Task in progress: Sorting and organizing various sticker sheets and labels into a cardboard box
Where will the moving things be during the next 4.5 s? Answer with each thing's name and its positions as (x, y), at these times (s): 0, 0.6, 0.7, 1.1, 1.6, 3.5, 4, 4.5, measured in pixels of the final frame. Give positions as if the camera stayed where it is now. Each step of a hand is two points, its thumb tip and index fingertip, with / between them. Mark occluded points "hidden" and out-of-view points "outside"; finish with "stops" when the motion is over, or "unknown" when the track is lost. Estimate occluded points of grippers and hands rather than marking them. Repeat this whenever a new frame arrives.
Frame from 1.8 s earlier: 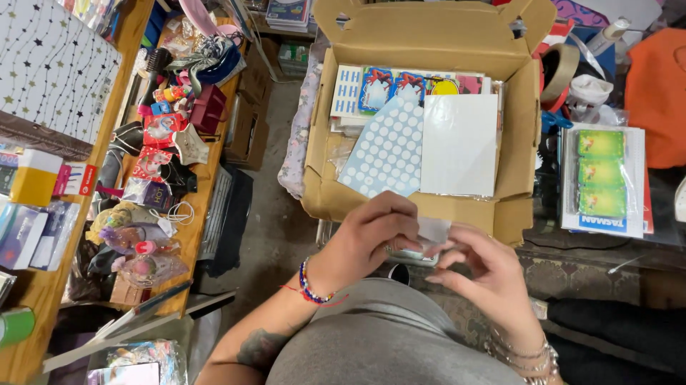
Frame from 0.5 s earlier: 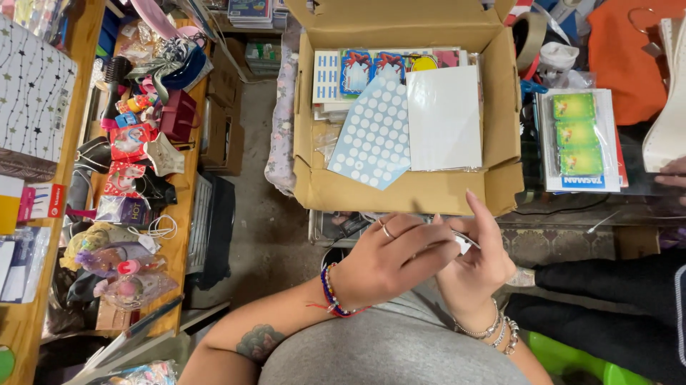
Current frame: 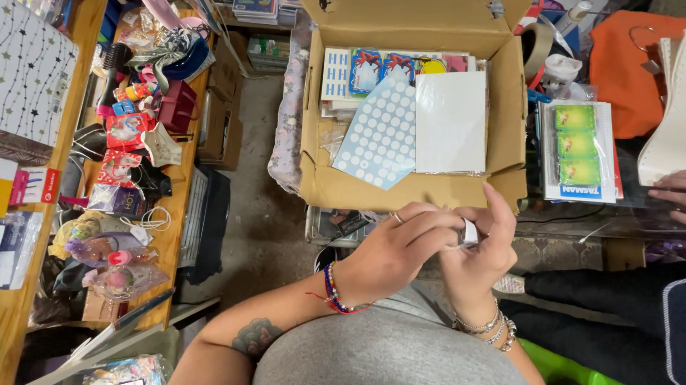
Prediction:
small white paper scrap: (468, 233) (469, 236) (474, 237) (491, 234) (517, 227) hidden hidden hidden
left hand: (445, 235)/(455, 241) (457, 241)/(452, 254) (465, 249)/(459, 258) (485, 243)/(484, 251) (507, 232)/(521, 229) unknown
right hand: (449, 209)/(486, 186) (454, 212)/(450, 223) (454, 211)/(453, 226) (465, 209)/(463, 226) (486, 210)/(488, 225) (485, 12)/(485, 25) outside (545, 169)/(612, 150)

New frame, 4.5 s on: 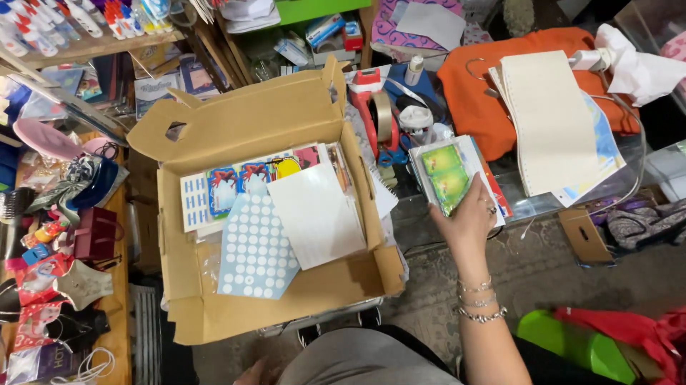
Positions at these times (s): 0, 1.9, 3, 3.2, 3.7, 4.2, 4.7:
green sticker pack in clear plastic: (449, 180) (528, 98) (528, 98) (528, 98) (528, 98) hidden hidden
blue and white Tasman label packet: (469, 176) (469, 176) (456, 193) (483, 200) (352, 362) (277, 316) (254, 370)
left hand: (278, 372)/(269, 356) outside/(272, 381) outside outside (272, 384)/(298, 354) outside/(257, 375) outside/(214, 360)
right hand: (433, 206)/(480, 174) (511, 169)/(540, 151) (447, 234)/(512, 192) (466, 257)/(544, 211) (450, 374)/(380, 323) (319, 330)/(318, 285) (306, 296)/(315, 264)

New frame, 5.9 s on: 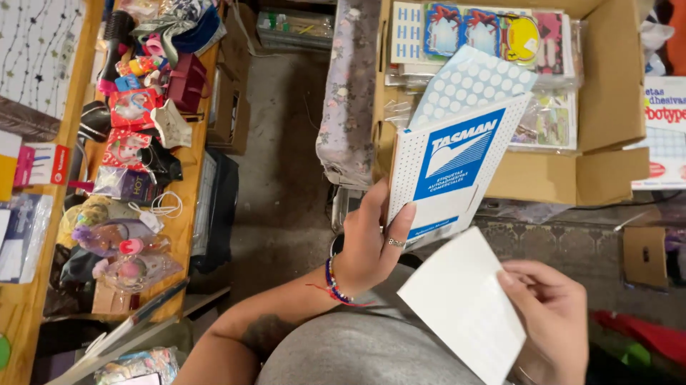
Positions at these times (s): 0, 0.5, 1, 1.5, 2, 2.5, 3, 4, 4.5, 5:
blue and white Tasman label packet: (452, 171) (464, 238) (492, 269) (438, 278) (434, 286) (447, 254) (447, 257) (457, 252) (469, 253) (465, 253)
glossy white label sheet: (467, 305) (454, 282) (470, 326) (477, 342) (469, 356) (476, 321) (465, 309) (487, 324) (469, 317) (451, 318)
left hand: (405, 215)/(392, 177) (446, 236)/(450, 226) (483, 301)/(492, 256) (426, 270)/(410, 243) (455, 328)/(411, 269) (447, 281)/(410, 233) (443, 285)/(405, 225) (448, 280)/(422, 213) (426, 290)/(421, 239) (416, 273)/(411, 242)
right hand: (505, 275)/(506, 266) (463, 245)/(462, 236) (479, 277)/(477, 270) (512, 323)/(510, 312) (500, 326)/(499, 326) (509, 284)/(508, 283) (497, 277)/(494, 278) (481, 289)/(488, 259) (488, 280)/(488, 269) (483, 288)/(486, 277)

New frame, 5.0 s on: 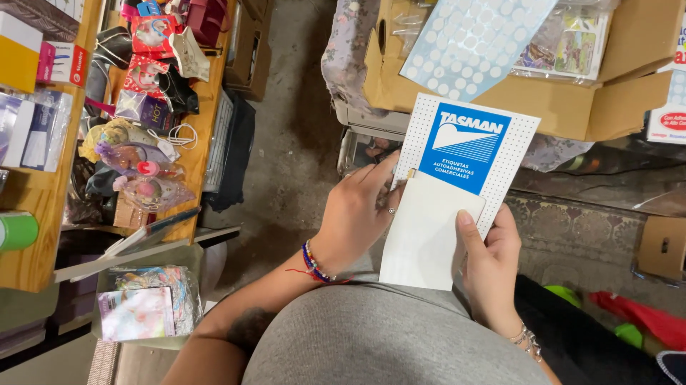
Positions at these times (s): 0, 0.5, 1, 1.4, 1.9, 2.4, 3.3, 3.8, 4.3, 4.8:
blue and white Tasman label packet: (454, 179) (460, 193) (470, 189) (489, 179) (491, 176) (501, 179) (504, 175) (499, 174) (507, 168) (493, 169)
glossy white label sheet: (428, 232) (429, 246) (436, 241) (437, 227) (435, 221) (444, 224) (447, 225) (449, 228) (456, 223) (448, 217)
left hand: (401, 189)/(399, 156) (407, 201)/(403, 174) (405, 196)/(416, 174) (405, 208)/(405, 190) (420, 184)/(426, 172) (428, 190)/(435, 179) (436, 182)/(444, 175) (445, 181)/(432, 169) (453, 183)/(450, 181) (445, 176)/(436, 155)
right hand: (465, 207)/(470, 199) (456, 219)/(476, 199) (462, 205)/(482, 191) (486, 203)/(501, 191) (487, 206)/(504, 199) (508, 208)/(514, 199) (508, 212)/(525, 195) (507, 200)/(515, 187) (464, 186)/(510, 176) (467, 181)/(507, 180)

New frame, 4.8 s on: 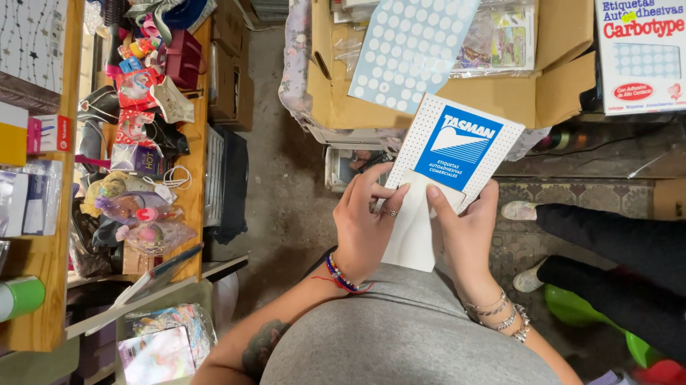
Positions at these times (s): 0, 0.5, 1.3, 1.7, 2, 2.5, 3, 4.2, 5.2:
blue and white Tasman label packet: (448, 171) (445, 173) (443, 170) (435, 170) (427, 172) (421, 166) (427, 176) (398, 177) (384, 176)
glossy white label sheet: (415, 224) (414, 218) (420, 221) (412, 219) (405, 217) (396, 212) (406, 221) (387, 214) (380, 205)
left hand: (403, 185)/(389, 168) (387, 193)/(374, 171) (394, 219)/(401, 205) (391, 213)/(402, 197) (383, 208)/(395, 197) (372, 204)/(387, 196) (382, 209)/(395, 201) (383, 215)/(375, 196) (374, 194)/(362, 183)
right hand: (428, 185)/(468, 178) (481, 189)/(474, 177) (490, 188)/(473, 176) (481, 187)/(463, 177) (474, 188)/(456, 181) (453, 189)/(447, 174) (444, 218)/(479, 163) (420, 220)/(435, 177) (395, 236)/(406, 188)

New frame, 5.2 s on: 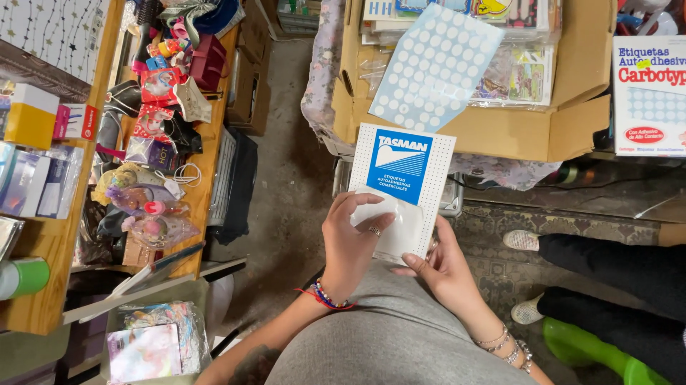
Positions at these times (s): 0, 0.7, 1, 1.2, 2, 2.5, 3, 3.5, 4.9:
blue and white Tasman label packet: (400, 195) (422, 190) (413, 188) (416, 189) (426, 197) (433, 204) (433, 216) (424, 220) (425, 218)
glossy white label sheet: (394, 222) (410, 220) (409, 223) (411, 225) (418, 224) (422, 229) (424, 240) (421, 244) (423, 254)
left hand: (389, 212)/(378, 199) (389, 228)/(371, 219) (402, 241)/(382, 249) (406, 238)/(392, 241) (396, 239)/(383, 212) (397, 239)/(388, 216) (399, 244)/(386, 233) (388, 241)/(385, 235) (409, 273)/(411, 240)
right hand: (406, 255)/(420, 208) (435, 252)/(461, 202) (447, 249)/(471, 222) (446, 248)/(453, 241) (429, 246)/(442, 241) (420, 245)/(435, 240) (427, 253)/(442, 252) (424, 257)/(438, 259) (431, 279)/(426, 265)

